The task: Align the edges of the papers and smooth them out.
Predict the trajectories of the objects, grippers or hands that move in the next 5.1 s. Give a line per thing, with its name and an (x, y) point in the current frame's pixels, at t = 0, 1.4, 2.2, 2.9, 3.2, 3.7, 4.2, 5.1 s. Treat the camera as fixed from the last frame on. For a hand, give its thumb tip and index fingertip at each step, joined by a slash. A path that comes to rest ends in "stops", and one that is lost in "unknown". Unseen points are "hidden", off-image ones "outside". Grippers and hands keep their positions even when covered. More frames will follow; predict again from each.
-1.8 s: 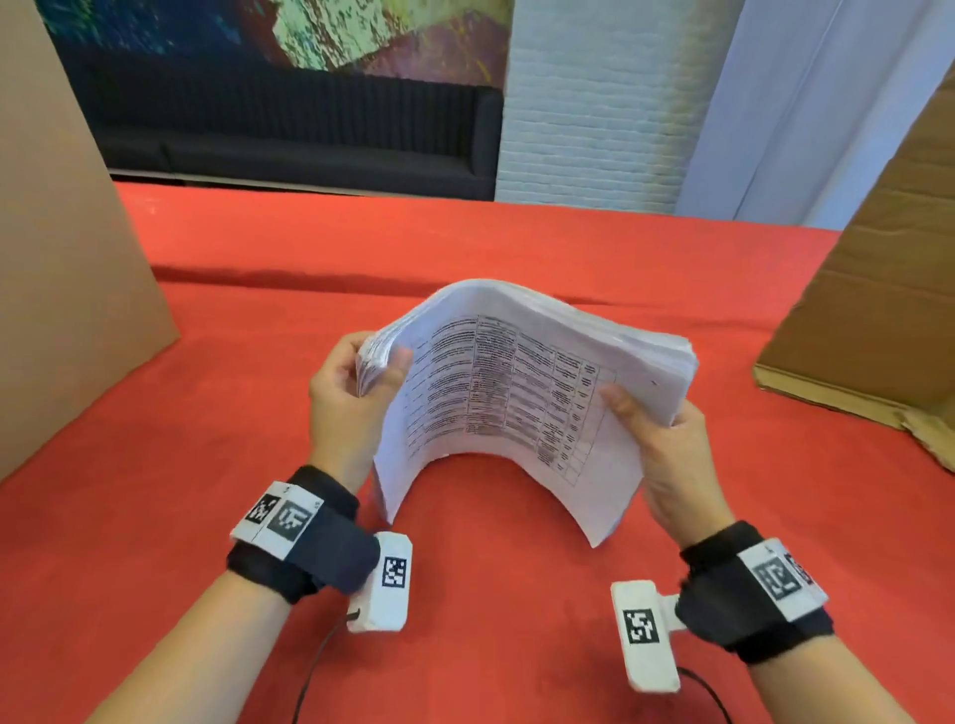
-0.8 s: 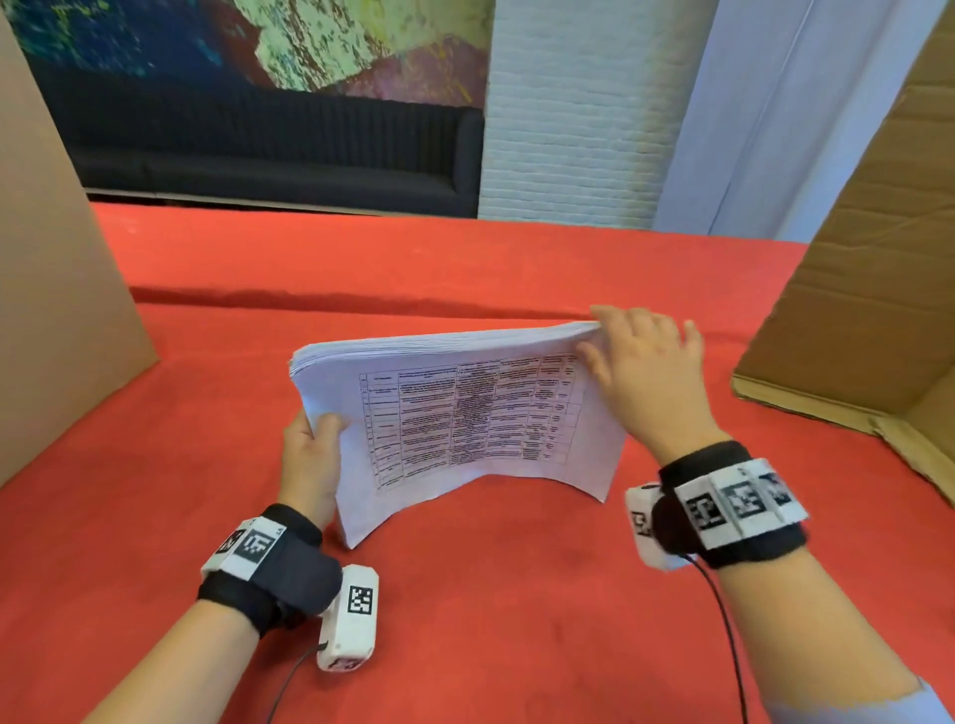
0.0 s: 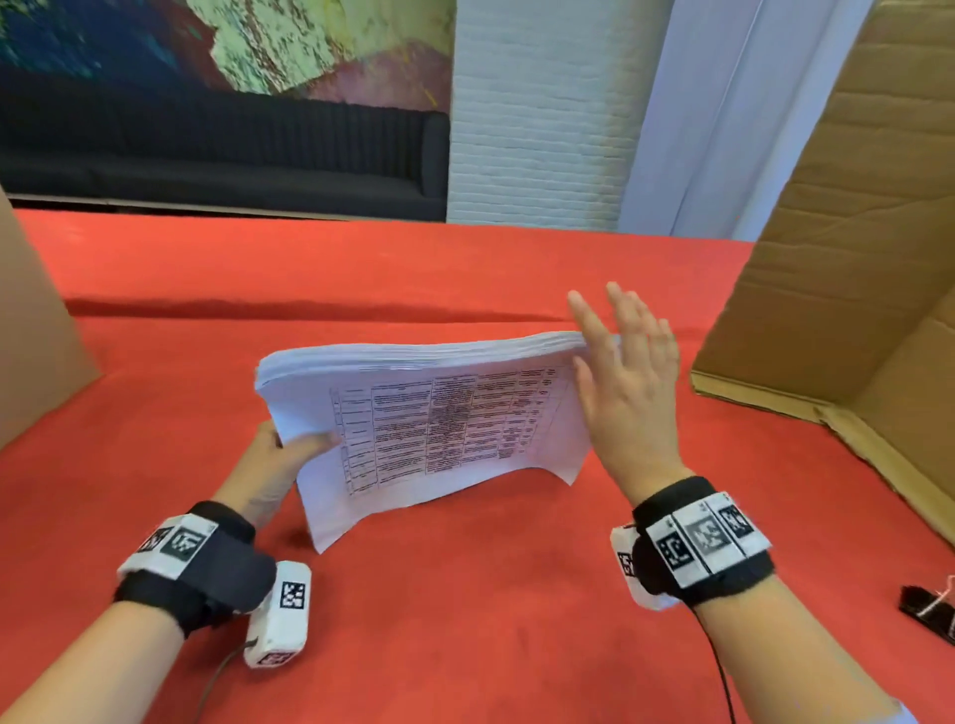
stack of printed white papers: (433, 425) (447, 420) (446, 419) (422, 442) (389, 429) (395, 421) (431, 434) (486, 517)
left hand: (347, 440)/(352, 410) (343, 440)/(357, 403) (346, 423)/(353, 408) (309, 414)/(318, 414) (327, 370)/(335, 369) (311, 377)/(304, 343) (290, 394)/(295, 402) (389, 473)/(391, 468)
right hand: (584, 360)/(579, 295) (601, 332)/(600, 341) (586, 339)/(568, 341) (592, 377)/(625, 328) (563, 415)/(538, 432) (536, 415)/(530, 431) (544, 435)/(533, 393) (861, 576)/(911, 564)

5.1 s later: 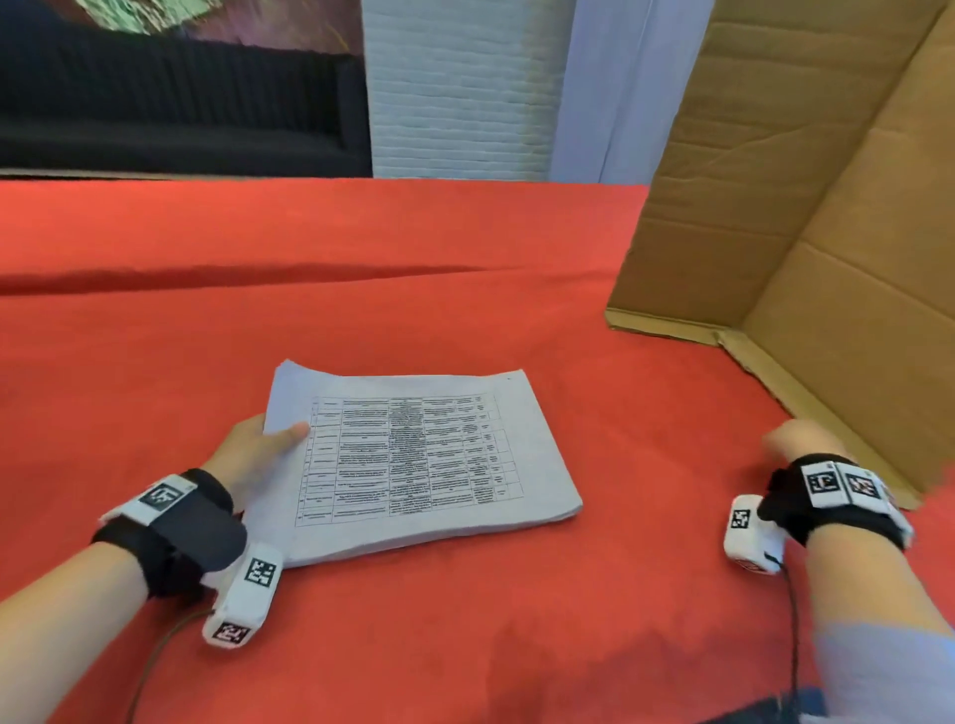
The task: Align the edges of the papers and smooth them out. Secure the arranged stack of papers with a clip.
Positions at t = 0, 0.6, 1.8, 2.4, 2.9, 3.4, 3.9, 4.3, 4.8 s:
stack of printed white papers: (413, 460) (380, 476) (388, 531) (389, 542) (386, 551) (392, 484) (386, 478) (379, 470) (374, 469)
black binder clip: (764, 474) (764, 474) (395, 386) (327, 429) (351, 421) (350, 303) (353, 308) (345, 300) (341, 363)
left hand: (309, 428)/(313, 424) (302, 400)/(304, 394) (315, 417)/(297, 418) (308, 452)/(313, 451) (291, 436)/(299, 435) (310, 361)/(307, 347) (318, 346)/(318, 329) (290, 338)/(288, 327) (306, 392)/(285, 373)
right hand: (740, 467)/(779, 453) (564, 394)/(582, 394) (417, 390)/(407, 382) (372, 375)/(361, 419) (380, 378)/(385, 406) (369, 233)/(390, 268) (337, 220)/(372, 268) (326, 254)/(338, 242) (399, 384)/(425, 407)

